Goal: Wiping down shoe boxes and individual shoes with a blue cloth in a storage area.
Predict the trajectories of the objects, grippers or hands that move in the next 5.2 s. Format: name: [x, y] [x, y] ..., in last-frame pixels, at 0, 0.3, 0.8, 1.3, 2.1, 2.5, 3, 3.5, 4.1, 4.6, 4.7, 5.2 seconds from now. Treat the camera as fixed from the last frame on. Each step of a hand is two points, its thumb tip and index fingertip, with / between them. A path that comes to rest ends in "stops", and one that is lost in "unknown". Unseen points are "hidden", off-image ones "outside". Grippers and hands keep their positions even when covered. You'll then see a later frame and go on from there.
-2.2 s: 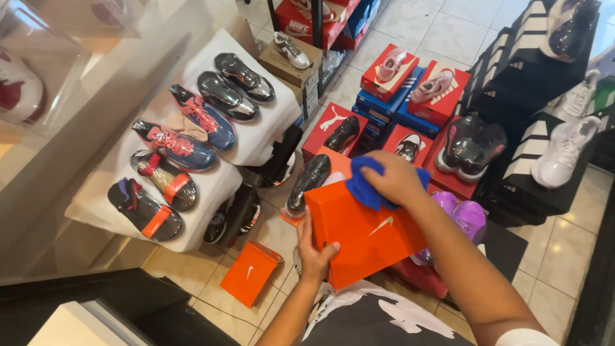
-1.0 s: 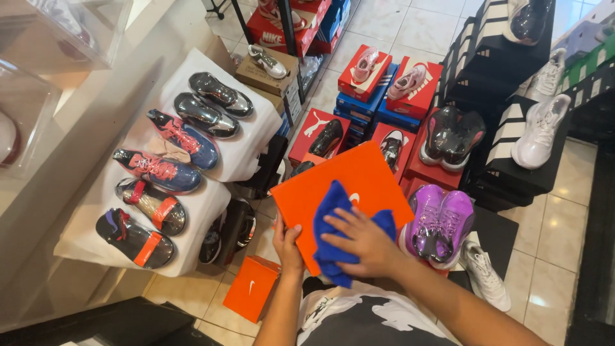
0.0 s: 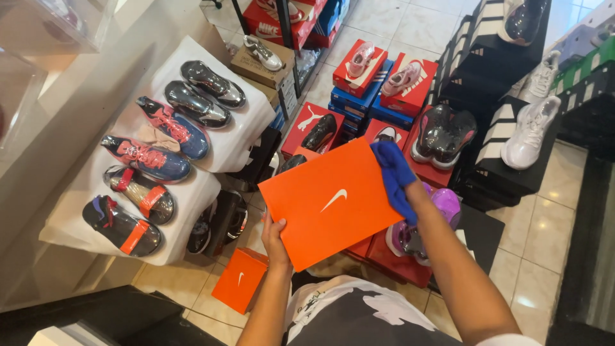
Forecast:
orange Nike shoe box: [332, 203] [323, 183] [295, 185] [201, 290] [233, 318] [241, 316] [242, 314] [241, 321] [237, 324] [240, 322] [234, 294] [234, 294]
blue cloth: [395, 177] [386, 204] [369, 184] [329, 292] [294, 322] [295, 325] [295, 323] [297, 326] [301, 321] [300, 320] [300, 320] [290, 329]
left hand: [285, 217]/[270, 199] [283, 206]/[265, 194] [263, 219]/[247, 208] [213, 321]/[199, 310] [237, 331]/[238, 336] [241, 328]/[239, 334] [242, 329]/[240, 334] [244, 334]/[240, 343] [242, 332]/[244, 339] [247, 331]/[245, 339] [242, 337]/[238, 345] [268, 315]/[272, 313]
right hand: [398, 163]/[395, 151] [391, 198]/[409, 183] [369, 183]/[390, 163] [320, 271]/[313, 252] [280, 317]/[284, 305] [287, 317]/[288, 307] [289, 316]/[289, 304] [290, 320]/[288, 309] [295, 316]/[290, 304] [291, 317]/[290, 301] [292, 315]/[294, 300] [287, 318]/[287, 305]

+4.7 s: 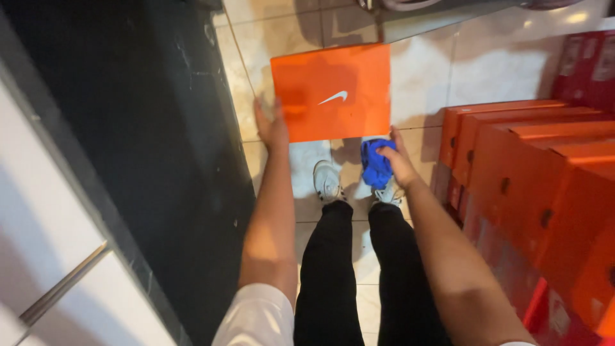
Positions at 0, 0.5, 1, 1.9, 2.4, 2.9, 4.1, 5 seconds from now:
blue cloth: [378, 161] [457, 256] hidden outside hidden hidden hidden hidden
left hand: [280, 96]/[261, 96] [446, 182]/[454, 182] outside outside unknown
right hand: [378, 147]/[392, 125] [478, 234]/[483, 193] unknown

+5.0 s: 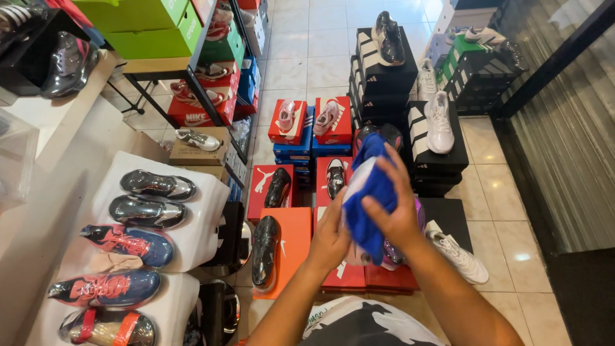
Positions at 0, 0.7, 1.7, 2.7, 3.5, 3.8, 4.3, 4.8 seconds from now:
blue cloth: [371, 199] [382, 227] [371, 225] [362, 239] [376, 219] [375, 234] [379, 191] [394, 253]
pale pink sneaker: [359, 207] [360, 195] [348, 229] [349, 198] [354, 182] [351, 209] [365, 242] [343, 272]
left hand: [352, 219]/[345, 187] [339, 219]/[340, 187] [341, 216]/[353, 201] [348, 196]/[331, 168] [339, 216]/[333, 187] [340, 224]/[333, 188] [356, 269]/[350, 224] [286, 266]/[323, 248]
right hand: [362, 200]/[371, 163] [378, 216]/[392, 186] [362, 222]/[366, 178] [355, 251]/[368, 202] [366, 246]/[378, 197] [372, 258]/[377, 211] [380, 200]/[390, 163] [391, 237]/[387, 227]

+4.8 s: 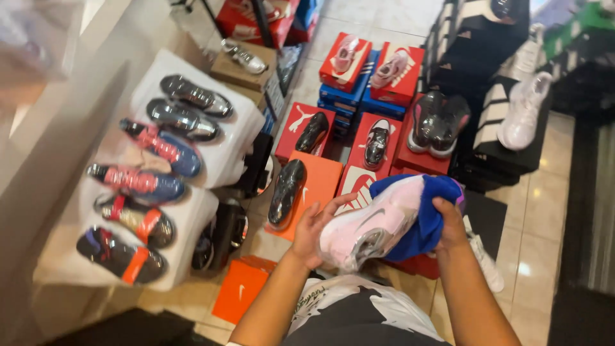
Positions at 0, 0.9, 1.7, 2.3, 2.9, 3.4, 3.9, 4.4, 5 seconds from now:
blue cloth: [430, 215] [253, 300] [257, 311] [267, 310] [255, 315] [258, 315] [251, 311] [256, 285] [313, 232]
pale pink sneaker: [373, 223] [220, 312] [236, 322] [236, 318] [233, 317] [233, 317] [211, 300] stops
left hand: [318, 208]/[356, 197] [197, 334]/[183, 333] [223, 334]/[218, 342] [221, 333]/[219, 338] [222, 331]/[218, 338] [223, 333]/[218, 340] [224, 331]/[222, 331] [249, 280]/[248, 275] [278, 215]/[262, 198]
right hand: [430, 199]/[428, 188] [245, 283]/[251, 274] [250, 310]/[251, 301] [257, 308]/[252, 297] [248, 314]/[245, 297] [252, 313]/[248, 297] [246, 307]/[245, 294] [256, 276]/[259, 256] [324, 222]/[323, 220]

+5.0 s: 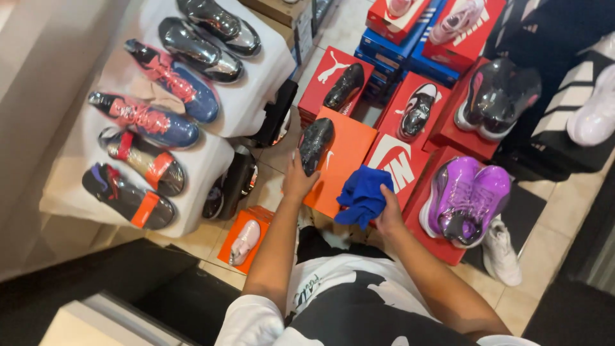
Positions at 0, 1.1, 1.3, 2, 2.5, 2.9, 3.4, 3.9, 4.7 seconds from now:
blue cloth: [364, 195] [403, 135] [488, 84] [470, 151] [483, 89] [444, 96] [436, 131] [441, 132] [466, 143]
black Puma shoe with orange stripe: [315, 145] [403, 113] [410, 139] [418, 124] [427, 150] [410, 155] [411, 83] [374, 60] [452, 95]
left hand: [318, 173]/[298, 150] [373, 108]/[387, 100] [401, 122]/[405, 105] [408, 113]/[417, 89] [425, 160]/[428, 138] [411, 153]/[419, 122] [408, 114]/[392, 64] [361, 93]/[336, 62] [430, 181]/[421, 99]
right hand: [380, 184]/[376, 179] [378, 178]/[380, 141] [437, 128]/[457, 88] [439, 203]/[445, 157] [462, 116]/[492, 61] [407, 156]/[413, 112] [437, 134]/[462, 85] [421, 151]/[442, 130] [447, 149]/[472, 127]

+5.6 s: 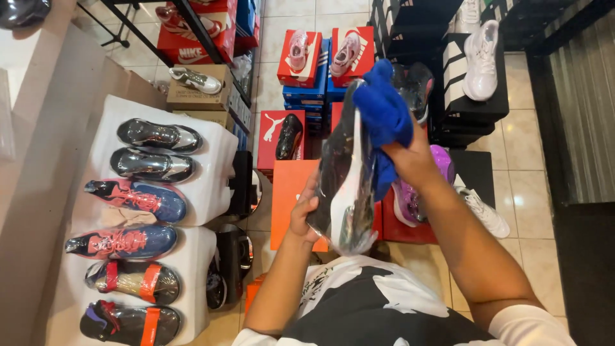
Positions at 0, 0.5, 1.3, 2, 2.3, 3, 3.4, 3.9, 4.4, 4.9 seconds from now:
blue cloth: [384, 117] [382, 180] [403, 126] [420, 146] [454, 128] [445, 133] [440, 148] [397, 174] [444, 137] [429, 143]
black Puma shoe with orange stripe: [346, 171] [347, 152] [361, 171] [376, 170] [383, 176] [396, 191] [389, 169] [383, 138] [393, 172] [380, 172]
left hand: [320, 199]/[325, 157] [325, 192]/[321, 152] [346, 222]/[343, 182] [350, 222]/[335, 175] [354, 228]/[350, 183] [364, 237]/[360, 191] [365, 216]/[351, 170] [380, 203]/[361, 165] [383, 203]/[364, 155] [358, 178]/[369, 166]
right hand: [375, 139]/[385, 114] [362, 204]/[377, 151] [387, 142]/[402, 122] [408, 158]/[391, 145] [446, 154]/[441, 124] [449, 147]/[428, 142] [435, 155]/[412, 142] [377, 197]/[403, 150] [430, 142]/[410, 138] [416, 161]/[424, 145]

